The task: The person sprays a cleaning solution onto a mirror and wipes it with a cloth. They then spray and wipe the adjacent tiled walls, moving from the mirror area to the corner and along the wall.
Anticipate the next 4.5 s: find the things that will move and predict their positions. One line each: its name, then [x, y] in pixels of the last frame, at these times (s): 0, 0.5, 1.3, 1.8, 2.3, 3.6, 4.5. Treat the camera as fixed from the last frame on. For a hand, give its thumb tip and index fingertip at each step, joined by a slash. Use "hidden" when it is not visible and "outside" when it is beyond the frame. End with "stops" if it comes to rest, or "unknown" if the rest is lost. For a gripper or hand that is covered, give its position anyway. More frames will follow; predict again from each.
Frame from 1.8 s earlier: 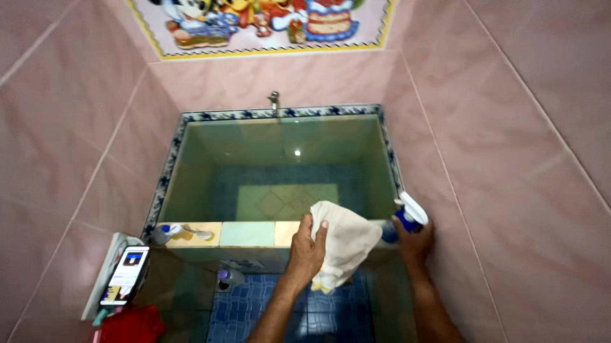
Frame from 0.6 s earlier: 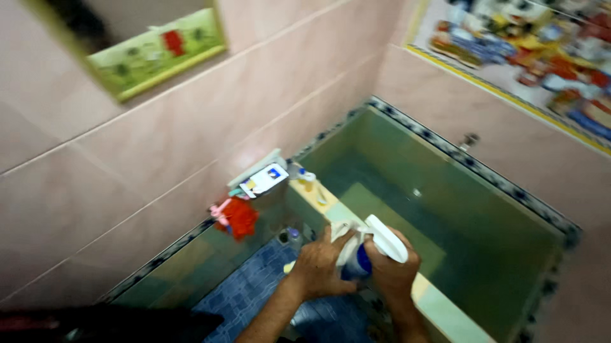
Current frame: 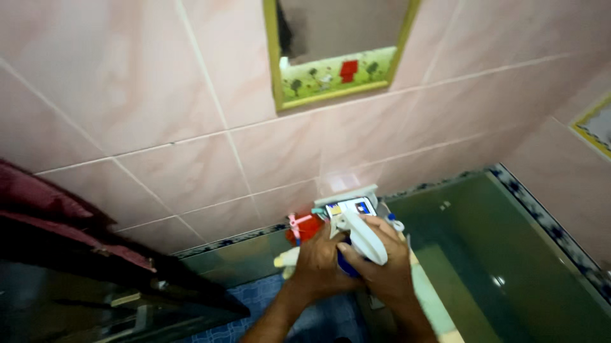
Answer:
blue spray bottle with white trigger: [354, 253] [385, 183] [445, 76] [387, 93] [395, 110] [404, 125] [392, 80]
white cloth with yellow cuff: [329, 232] [348, 163] [347, 133] [320, 128] [338, 107] [368, 124] [356, 80]
black smartphone: [350, 211] [350, 211] [350, 211] [350, 211] [350, 211] [373, 218] [371, 219]
left hand: [366, 276]/[356, 226] [398, 218]/[366, 158] [349, 149]/[344, 127] [385, 166]/[329, 121] [405, 146]/[354, 101] [426, 151]/[380, 126] [433, 116]/[388, 83]
right hand: [342, 249]/[350, 221] [372, 164]/[372, 132] outside [362, 16]/outside [395, 83]/[422, 7] [372, 230]/[379, 214] [372, 233]/[372, 208]

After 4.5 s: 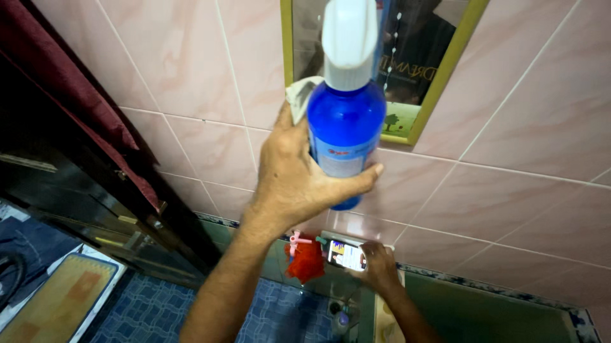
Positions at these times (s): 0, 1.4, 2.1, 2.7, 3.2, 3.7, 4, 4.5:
blue spray bottle with white trigger: [346, 114] [346, 161] [350, 176] [349, 181] [350, 186] [352, 191] [354, 193] [354, 196]
white cloth with yellow cuff: [302, 98] [310, 139] [318, 149] [317, 154] [318, 159] [322, 163] [324, 165] [324, 169]
left hand: [374, 171]/[346, 116] [361, 206]/[338, 151] [361, 214]/[336, 156] [358, 218]/[338, 162] [360, 221]/[338, 165] [364, 224]/[344, 172] [366, 229]/[345, 173] [365, 230]/[345, 174]
right hand: [349, 271]/[361, 247] [349, 271]/[356, 240] [351, 264]/[355, 257] [349, 269]/[353, 232] [344, 274]/[359, 239] [347, 272]/[371, 234] stops

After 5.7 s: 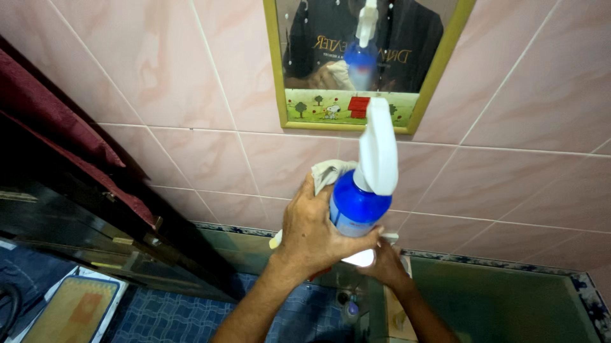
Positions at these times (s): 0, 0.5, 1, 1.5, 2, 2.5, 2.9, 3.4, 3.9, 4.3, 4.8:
blue spray bottle with white trigger: [361, 198] [355, 189] [350, 190] [347, 191] [351, 188] [349, 192] [309, 176] [295, 163] [300, 158] [294, 149] [301, 142]
white cloth with yellow cuff: [327, 173] [319, 165] [316, 166] [313, 167] [317, 167] [324, 161] [412, 156] [433, 80] [433, 67] [433, 55] [421, 104]
black smartphone: [360, 257] [359, 257] [356, 256] [355, 255] [345, 257] stops
left hand: [377, 233]/[350, 180] [373, 223]/[347, 175] [367, 223]/[347, 177] [366, 225]/[343, 179] [369, 224]/[345, 179] [362, 250]/[355, 191] [327, 227]/[321, 169] [314, 205]/[306, 165] [317, 203]/[307, 161] [316, 192]/[307, 153] [325, 184]/[311, 134]
right hand: [355, 270]/[364, 233] [354, 276]/[358, 237] [360, 275]/[361, 237] [360, 275]/[361, 238] [370, 250]/[375, 230] [363, 184]/[353, 158] [430, 158]/[430, 148] [331, 76]/[363, 35] unknown

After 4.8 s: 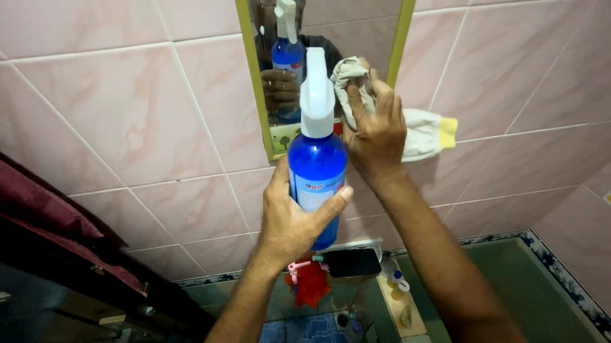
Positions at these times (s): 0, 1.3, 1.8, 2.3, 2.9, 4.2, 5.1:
blue spray bottle with white trigger: [317, 167] [305, 151] [289, 162] [273, 169] [268, 169] [271, 169] [266, 179]
white cloth with yellow cuff: [393, 119] outside outside outside outside outside [347, 80]
left hand: [348, 194]/[321, 159] [337, 145]/[301, 101] [324, 137]/[238, 23] [313, 154]/[222, 38] [295, 148]/[249, 80] [284, 140]/[254, 93] [279, 156]/[257, 106]
right hand: [347, 100]/[352, 69] [306, 3]/outside outside [274, 8]/outside [267, 6]/outside [277, 12]/outside [279, 97]/[262, 53]

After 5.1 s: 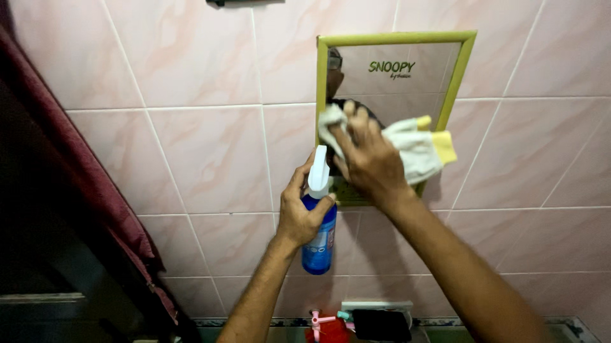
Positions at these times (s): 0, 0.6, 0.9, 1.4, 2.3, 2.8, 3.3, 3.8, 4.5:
white cloth with yellow cuff: [393, 145] [381, 96] [358, 120] [391, 134] [416, 149] [470, 72] [439, 188] [477, 108] [467, 115]
right hand: [337, 152]/[332, 120] [334, 76]/[328, 58] [333, 100]/[323, 87] [342, 123]/[334, 103] [365, 155]/[356, 142] [393, 93]/[390, 73] [391, 197]/[385, 188] [427, 102]/[424, 88] [432, 113]/[426, 93]

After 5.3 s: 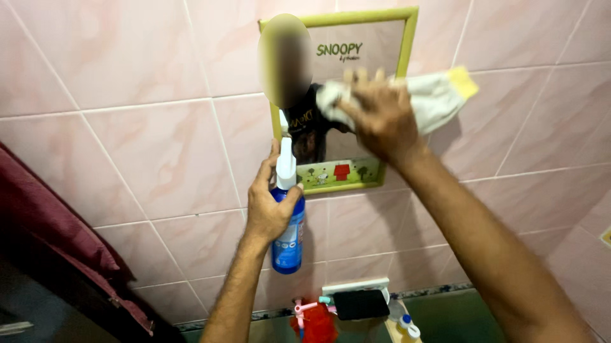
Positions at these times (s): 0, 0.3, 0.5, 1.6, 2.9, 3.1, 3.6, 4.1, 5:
blue spray bottle with white trigger: [287, 210] [287, 211] [288, 212] [284, 198] [290, 225] [296, 229] [305, 228] [321, 220] [348, 202]
white cloth with yellow cuff: [401, 101] [404, 52] [380, 61] [371, 83] [393, 88] [385, 141] [399, 149] [412, 104] [381, 148]
left hand: [298, 186]/[286, 155] [299, 187]/[285, 152] [299, 189]/[287, 156] [294, 169]/[275, 129] [303, 199]/[284, 164] [307, 205]/[290, 169] [319, 205]/[303, 168] [337, 200]/[321, 157] [362, 180]/[355, 145]
right hand: [341, 115]/[340, 104] [327, 53]/[320, 39] [312, 57]/[292, 47] [293, 98]/[288, 84] [326, 92]/[317, 79] [328, 141]/[321, 133] [350, 159]/[343, 152] [380, 98]/[375, 78] [434, 147]/[432, 120]

